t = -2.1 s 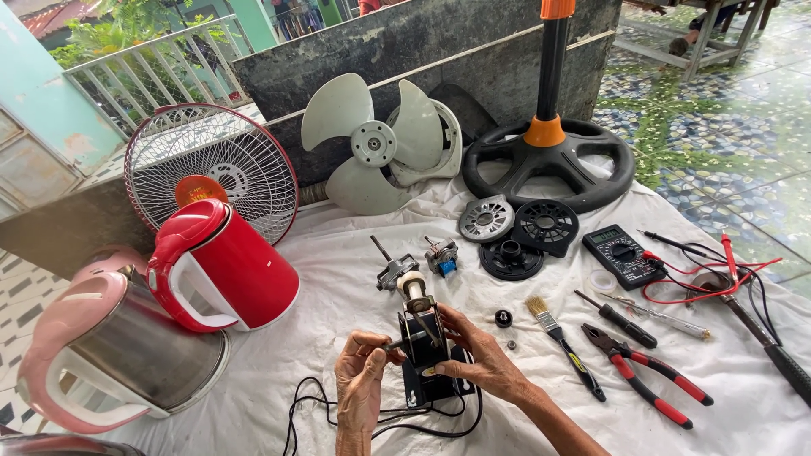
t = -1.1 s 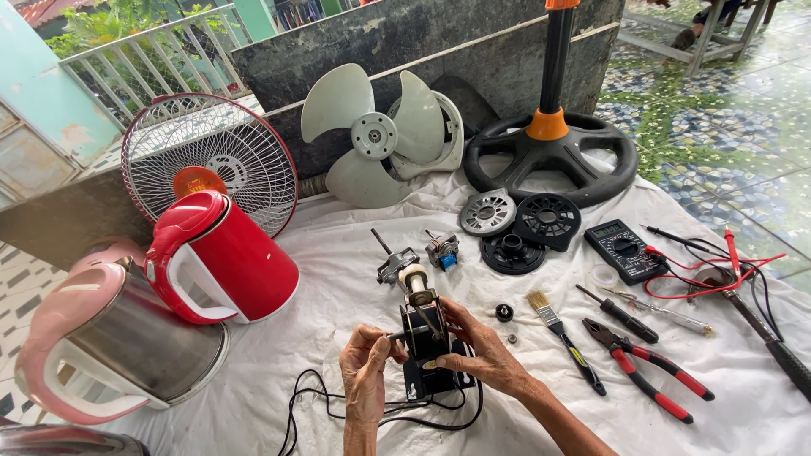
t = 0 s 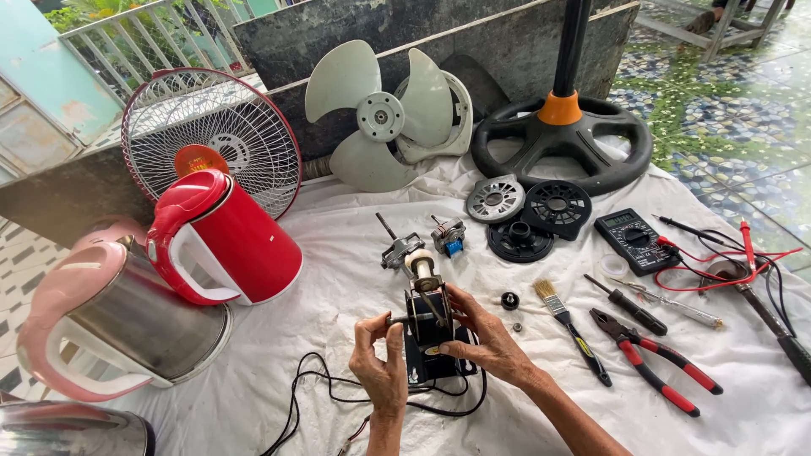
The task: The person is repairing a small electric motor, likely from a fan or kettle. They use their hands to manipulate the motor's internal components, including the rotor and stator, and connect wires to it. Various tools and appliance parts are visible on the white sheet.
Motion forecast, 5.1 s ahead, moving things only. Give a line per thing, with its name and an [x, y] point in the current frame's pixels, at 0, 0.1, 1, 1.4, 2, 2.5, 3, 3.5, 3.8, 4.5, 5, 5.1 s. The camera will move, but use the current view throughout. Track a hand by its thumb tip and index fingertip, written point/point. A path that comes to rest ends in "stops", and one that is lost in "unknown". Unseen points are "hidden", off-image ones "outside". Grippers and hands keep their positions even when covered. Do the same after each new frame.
left hand: [399, 327]/[391, 317] [412, 332]/[390, 317] [419, 325]/[386, 316] [418, 326]/[400, 318] [397, 327]/[402, 315] [401, 321]/[406, 314] [401, 323]/[403, 313] [402, 330]/[403, 313] [419, 331]/[415, 316] stops

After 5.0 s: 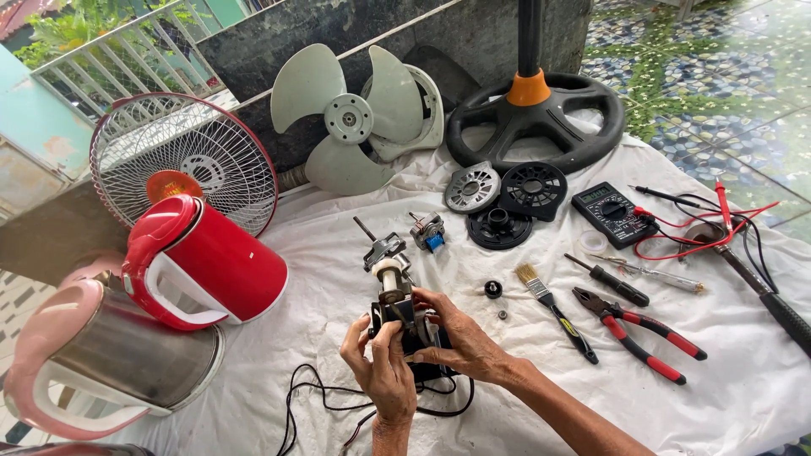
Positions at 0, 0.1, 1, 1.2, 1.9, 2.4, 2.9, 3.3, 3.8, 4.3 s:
left hand: [395, 331]/[396, 325] [394, 331]/[396, 324] [395, 331]/[366, 330] [394, 330]/[370, 335] stops
right hand: [412, 357]/[410, 291] [411, 358]/[411, 291] [412, 357]/[412, 290] [413, 356]/[413, 290] [415, 354]/[417, 287] [415, 354]/[416, 287] [397, 335]/[397, 313] [401, 329]/[402, 319] stops

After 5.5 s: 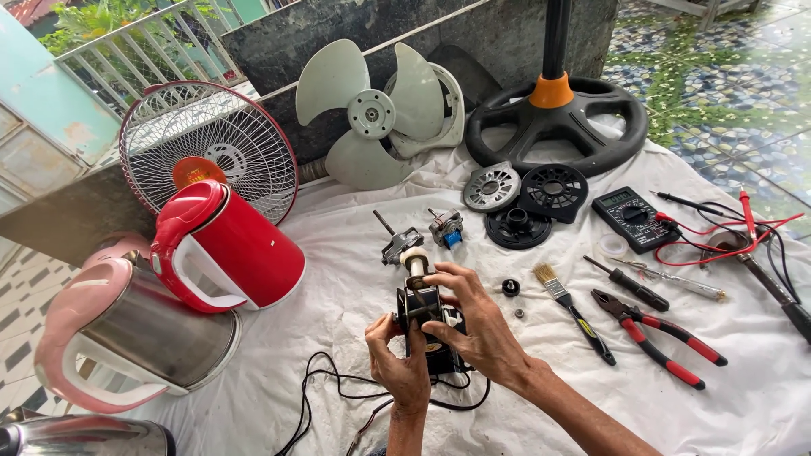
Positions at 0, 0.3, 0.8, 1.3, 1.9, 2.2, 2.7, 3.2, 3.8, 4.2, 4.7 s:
left hand: [411, 321]/[394, 320] [410, 322]/[395, 320] [410, 325]/[383, 317] [415, 321]/[419, 307] stops
right hand: [424, 325]/[427, 281] [435, 327]/[435, 280] [433, 333]/[435, 281] [435, 333]/[437, 282] [438, 332]/[437, 283] [439, 332]/[436, 283] [437, 336]/[437, 283] [433, 338]/[433, 285] [435, 336]/[434, 285] stops

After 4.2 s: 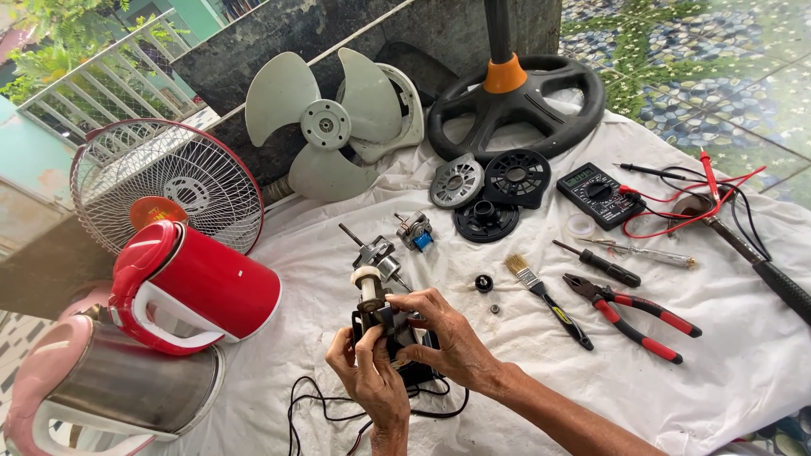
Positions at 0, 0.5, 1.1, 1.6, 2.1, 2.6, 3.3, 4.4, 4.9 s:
left hand: [376, 337]/[380, 327] [377, 335]/[377, 324] [377, 338]/[352, 342] [375, 335]/[358, 344] [375, 335]/[359, 342] [376, 338]/[359, 340] [377, 337]/[353, 336] [374, 335]/[360, 342] [374, 336]/[360, 343]
right hand: [399, 353]/[388, 302] [398, 350]/[389, 300] [396, 350]/[392, 295] [396, 349]/[392, 295] [390, 350]/[392, 294] [381, 328]/[376, 321] [371, 332]/[381, 326] [396, 332]/[390, 296] [402, 339]/[393, 298]

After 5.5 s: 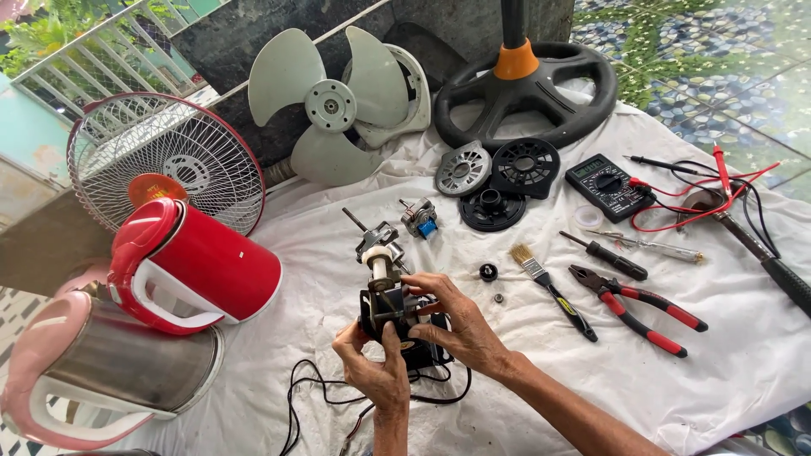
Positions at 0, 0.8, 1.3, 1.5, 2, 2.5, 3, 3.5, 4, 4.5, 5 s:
right hand: [407, 331]/[402, 281] [410, 333]/[403, 284] [415, 330]/[406, 281] [413, 329]/[407, 281] [414, 337]/[414, 293] stops

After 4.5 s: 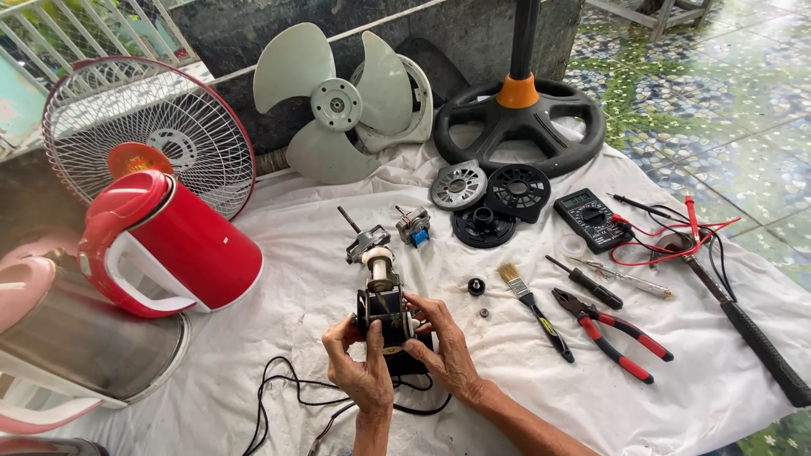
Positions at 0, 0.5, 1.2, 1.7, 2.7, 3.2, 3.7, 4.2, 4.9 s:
right hand: [405, 339]/[407, 294] [405, 340]/[407, 295] [405, 339]/[407, 294] [405, 339]/[407, 294] [403, 338]/[406, 293] [403, 339]/[406, 294] [404, 339]/[406, 294] [404, 342]/[406, 294] [390, 332]/[394, 276]

